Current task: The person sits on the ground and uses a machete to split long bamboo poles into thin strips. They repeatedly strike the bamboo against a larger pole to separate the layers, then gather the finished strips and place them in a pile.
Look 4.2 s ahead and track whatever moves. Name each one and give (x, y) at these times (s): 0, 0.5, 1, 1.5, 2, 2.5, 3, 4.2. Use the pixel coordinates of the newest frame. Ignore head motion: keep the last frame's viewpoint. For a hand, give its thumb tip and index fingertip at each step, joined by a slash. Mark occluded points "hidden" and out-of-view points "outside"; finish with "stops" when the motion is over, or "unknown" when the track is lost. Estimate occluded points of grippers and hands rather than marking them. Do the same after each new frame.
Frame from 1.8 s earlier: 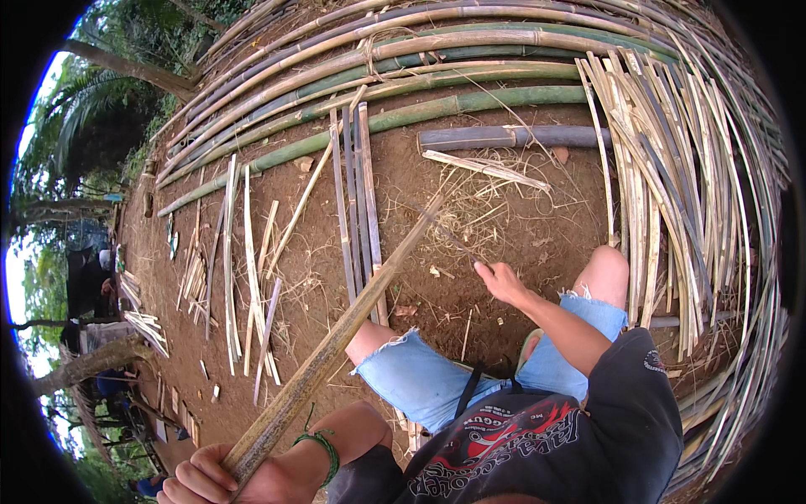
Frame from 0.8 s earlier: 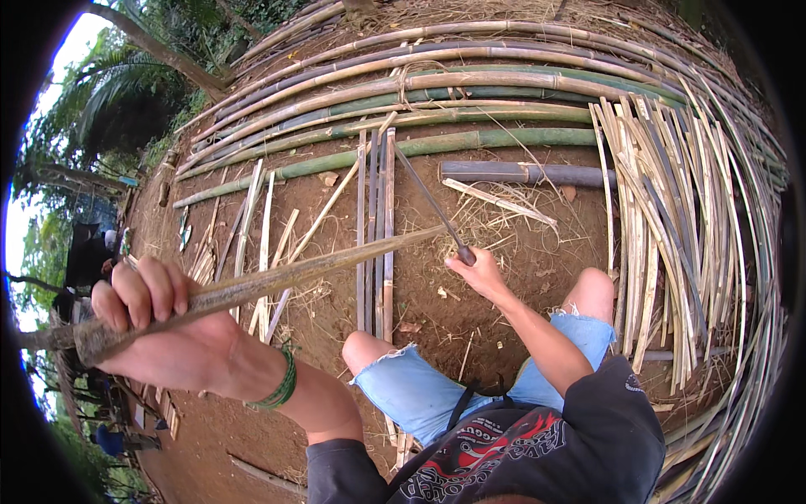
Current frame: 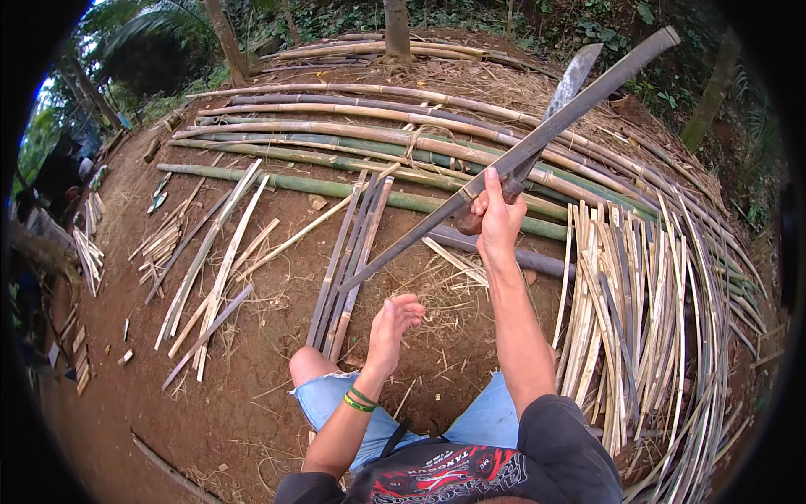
machete: (544, 126) (474, 221) (437, 332) (432, 308) (437, 304) (437, 306) (329, 288) (409, 298)
bamboo strip with dark skin: (485, 180) (394, 241) (357, 290) (372, 289) (379, 274) (351, 248) (349, 277) (392, 291)
left hand: (382, 299)/(408, 295) (212, 264)/(242, 279) (220, 293)/(276, 309) (230, 347)/(306, 313) (230, 299)/(296, 288) (214, 224)/(269, 215) (215, 280)/(286, 283) (272, 347)/(328, 333)
right hand: (491, 172)/(488, 185) (463, 242)/(453, 259) (441, 372)/(434, 392) (438, 339)/(439, 364) (443, 320)/(447, 344) (443, 322)/(442, 349) (391, 346)/(395, 361) (423, 353)/(425, 367)

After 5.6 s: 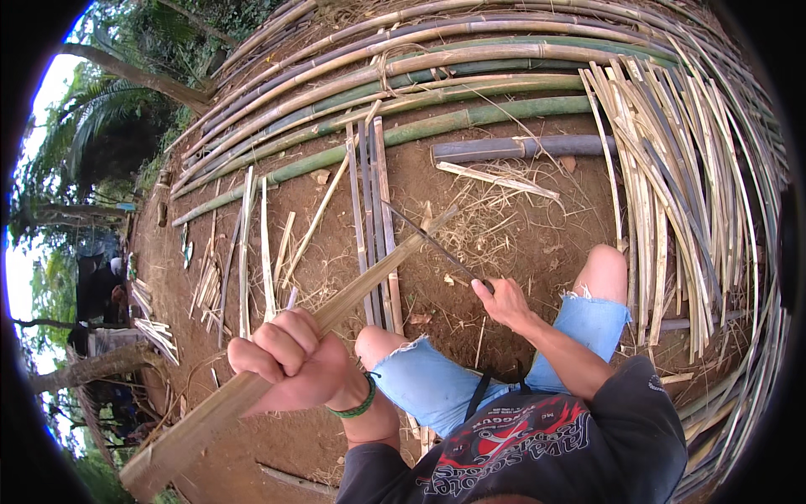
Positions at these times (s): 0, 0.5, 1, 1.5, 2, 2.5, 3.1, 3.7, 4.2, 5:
machete: (438, 248) (409, 261) (420, 278) (472, 238) (463, 236) (436, 243) (476, 234) (382, 254) (466, 234) (478, 234)
bamboo strip with dark skin: (334, 310) (330, 311) (335, 307) (332, 297) (332, 298) (320, 295) (328, 282) (336, 283) (344, 271) (333, 272)
left hand: (216, 416)/(271, 375) (217, 420)/(264, 376) (222, 423)/(272, 373) (211, 409)/(258, 359) (208, 410)/(253, 361) (198, 403)/(242, 360) (190, 391)/(240, 347) (193, 400)/(252, 337) (192, 397)/(249, 337) (183, 381)/(238, 325)
right hand: (473, 286)/(484, 297) (456, 303)/(472, 315) (470, 295)/(484, 306) (482, 264)/(495, 283) (477, 258)/(491, 278) (464, 276)/(479, 292) (480, 263)/(493, 278) (437, 292)/(443, 307) (471, 267)/(482, 290) (492, 254)/(499, 278)

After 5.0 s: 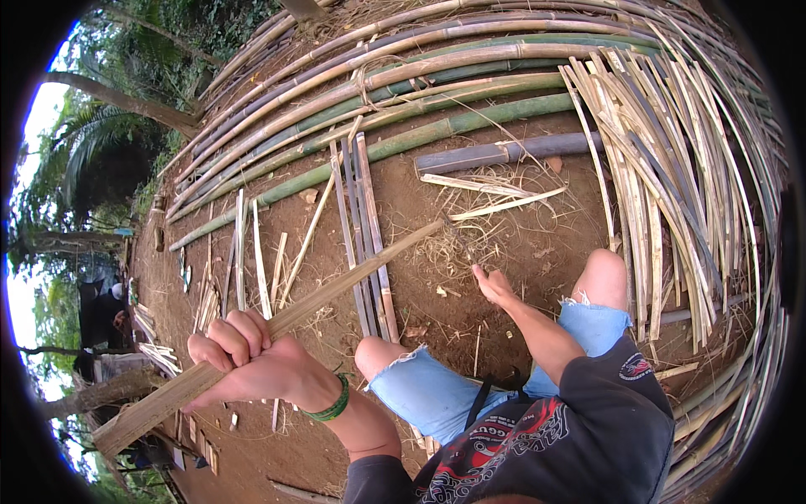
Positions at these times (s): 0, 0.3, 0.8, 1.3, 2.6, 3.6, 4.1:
machete: (463, 246) (457, 250) (466, 243) (449, 243) (460, 249) (461, 252) (371, 236)
bamboo strip with dark skin: (306, 306) (292, 299) (298, 291) (273, 274) (299, 272) (273, 301) (241, 351)
left hand: (178, 412)/(222, 360) (170, 398)/(206, 341) (167, 391)/(209, 348) (141, 338)/(171, 297) (155, 361)/(199, 332) (156, 356)/(193, 333) (174, 388)/(211, 352)
right hand: (478, 265)/(487, 288) (471, 270)/(485, 296) (471, 265)/(483, 285) (463, 261)/(479, 288) (461, 275)/(468, 298) (477, 266)/(489, 292) (389, 303)/(397, 291)

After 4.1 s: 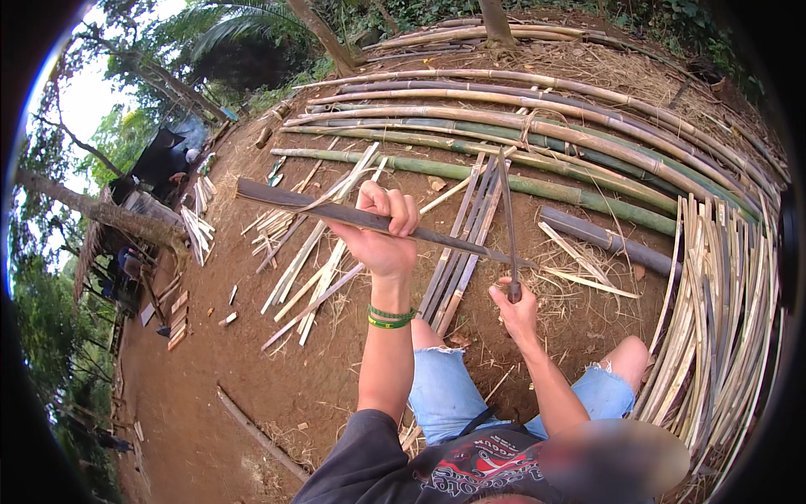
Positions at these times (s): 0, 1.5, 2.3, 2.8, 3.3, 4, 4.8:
machete: (510, 233) (476, 184) (480, 189) (501, 297) (541, 307) (508, 294) (546, 298)
bamboo strip with dark skin: (409, 231) (391, 194) (386, 213) (430, 285) (438, 280) (438, 263) (462, 266)
left hand: (310, 218)/(376, 215) (225, 185)/(205, 191) (444, 229)/(449, 201) (346, 270)/(381, 293) (352, 264)/(382, 290) (338, 273)/(390, 258) (354, 281)/(413, 286)
right hand: (492, 290)/(499, 288) (471, 250)/(485, 248) (472, 257)/(485, 252) (505, 336)/(520, 344) (535, 334)/(544, 343) (524, 328)/(536, 347) (547, 317)/(547, 345)

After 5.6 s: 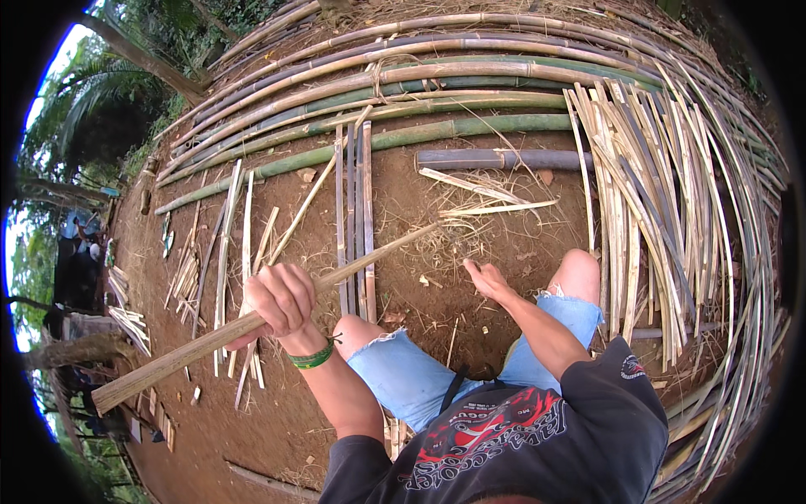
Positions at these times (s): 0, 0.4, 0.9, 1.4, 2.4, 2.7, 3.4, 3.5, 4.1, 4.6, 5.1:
machete: (455, 244) (456, 247) (440, 247) (457, 246) (463, 246) (461, 244) (476, 246) (472, 248) (443, 258) (427, 262) (424, 264)
bamboo strip with dark skin: (317, 286) (302, 263) (306, 265) (290, 255) (250, 309) (247, 296) (344, 237) (328, 226) stops
left hand: (219, 358)/(277, 335) (201, 316)/(256, 284) (198, 317)/(255, 292) (191, 299)/(239, 276) (192, 409)/(196, 389) (216, 389)/(215, 366) (349, 300)/(357, 290) (346, 297)/(358, 289) (440, 279)/(452, 279) (428, 292)/(425, 296) (425, 294)/(417, 299)
right hand: (465, 265)/(478, 285) (465, 265)/(477, 285) (462, 274)/(473, 300) (473, 267)/(486, 288) (482, 258)/(494, 283) (476, 257)/(487, 279) (488, 259)/(498, 282) (487, 261)/(496, 284) (437, 270)/(452, 289) (615, 241)/(628, 239) (646, 275)/(656, 265)

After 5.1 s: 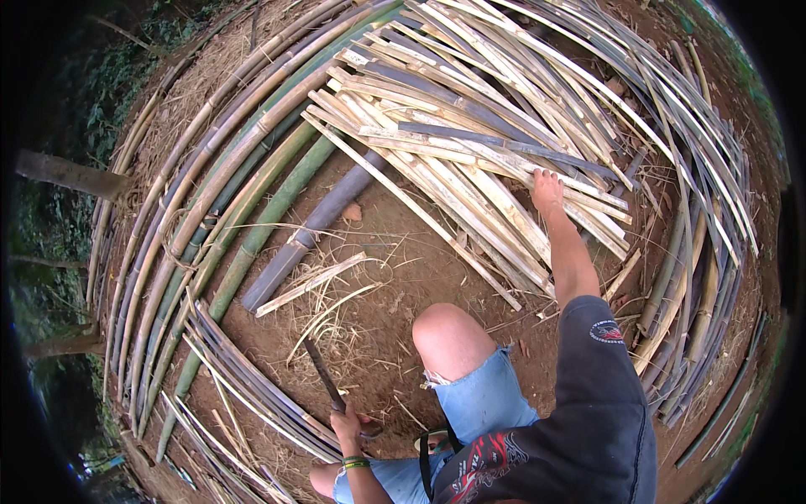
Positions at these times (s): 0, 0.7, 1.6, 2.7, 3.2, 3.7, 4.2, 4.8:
machete: (327, 382) (325, 380) (313, 429) (313, 426) (324, 406) (371, 385) (384, 386) (343, 316)
bamboo strip with dark skin: (485, 154) (406, 155) (289, 433) (253, 446) (240, 446) (197, 410) (294, 268) (406, 243)
left hand: (349, 404)/(348, 410) (349, 395)/(349, 401) (288, 440)/(283, 426) (270, 414)/(280, 403) (263, 411)/(251, 393) (200, 393)/(210, 372) (284, 257)/(303, 250) (231, 328)/(215, 308)
right hand: (531, 192)/(533, 174) (486, 211)/(493, 201) (297, 403)/(296, 397) (296, 401)/(303, 407) (306, 392)/(313, 398) (375, 388)/(386, 396) (388, 393)/(403, 395) (381, 352)/(390, 343)

